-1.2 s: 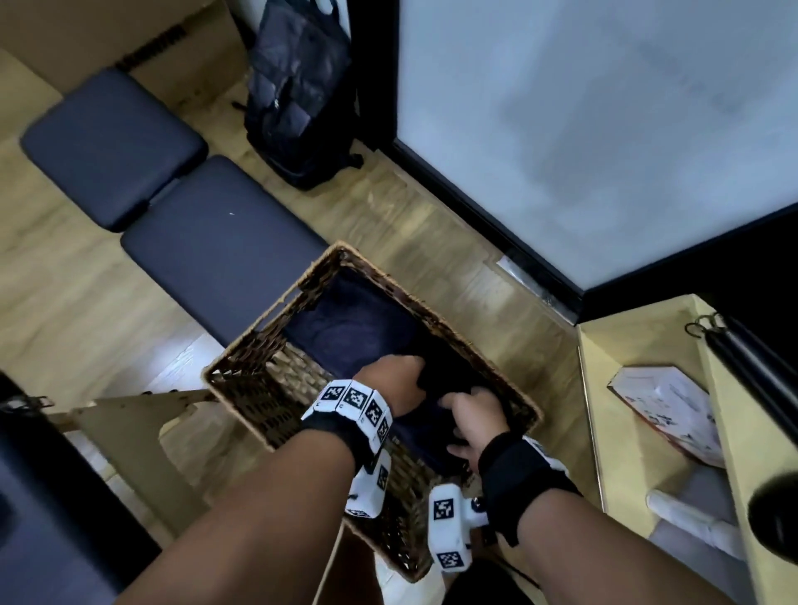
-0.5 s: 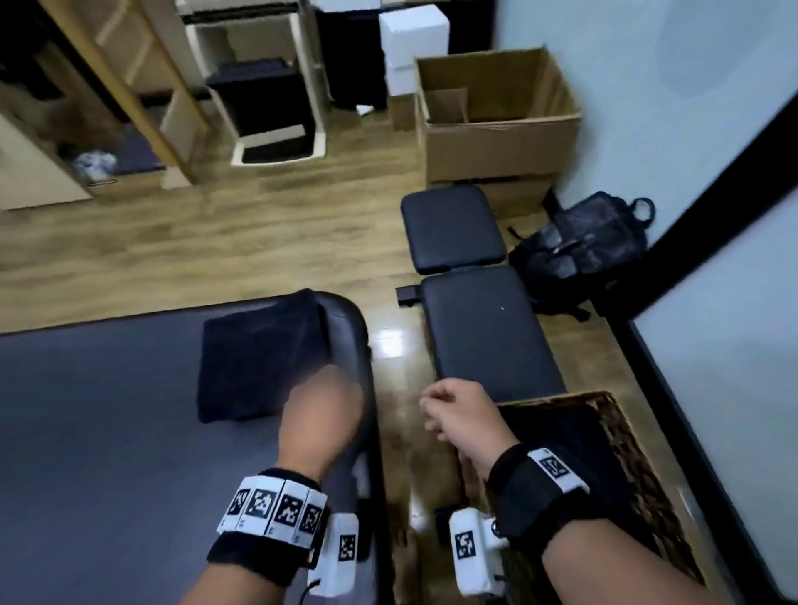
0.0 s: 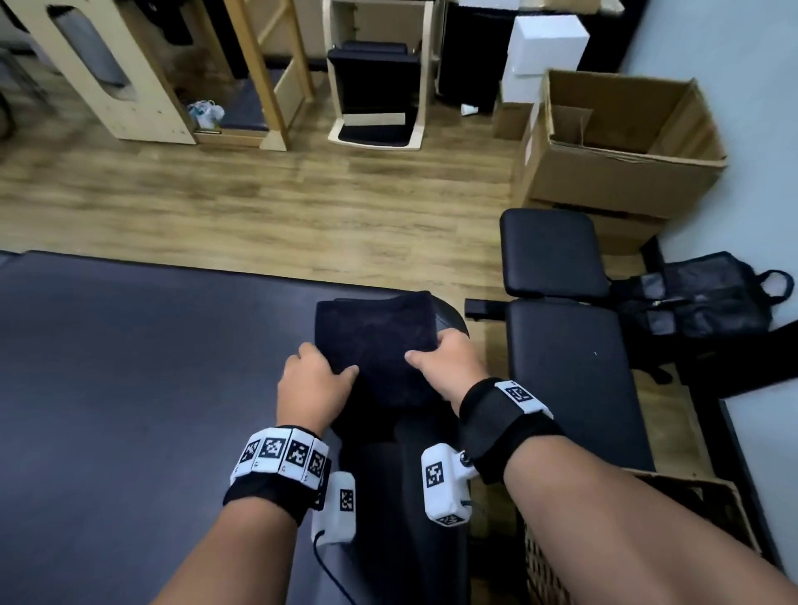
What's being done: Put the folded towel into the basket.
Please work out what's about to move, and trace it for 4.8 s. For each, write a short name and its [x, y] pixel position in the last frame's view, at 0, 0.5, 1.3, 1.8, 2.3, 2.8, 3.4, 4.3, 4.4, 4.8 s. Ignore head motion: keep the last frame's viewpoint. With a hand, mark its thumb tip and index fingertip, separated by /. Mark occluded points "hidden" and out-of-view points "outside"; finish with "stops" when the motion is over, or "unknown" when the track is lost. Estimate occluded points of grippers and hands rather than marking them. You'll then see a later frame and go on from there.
folded dark navy towel: [377, 349] [386, 370] [694, 585] [694, 571] [685, 551] [697, 540] stops
folded dark navy towel: hidden hidden [331, 349] [331, 349] [331, 349] [331, 349] [376, 357] [540, 507] [585, 548] outside
left hand: [355, 367]/[319, 363] [360, 363]/[334, 392] [645, 544]/[646, 513] [692, 526]/[695, 504] [652, 562]/[687, 516] [639, 502]/[621, 502] [368, 365]/[332, 352] [568, 494]/[550, 472] [623, 540]/[610, 511] outside
right hand: [407, 351]/[418, 350] [418, 378]/[422, 364] outside/[681, 601] [693, 603]/outside [672, 580]/[695, 572] [653, 529]/[661, 553] [428, 366]/[440, 354] [598, 564]/[595, 551] outside outside

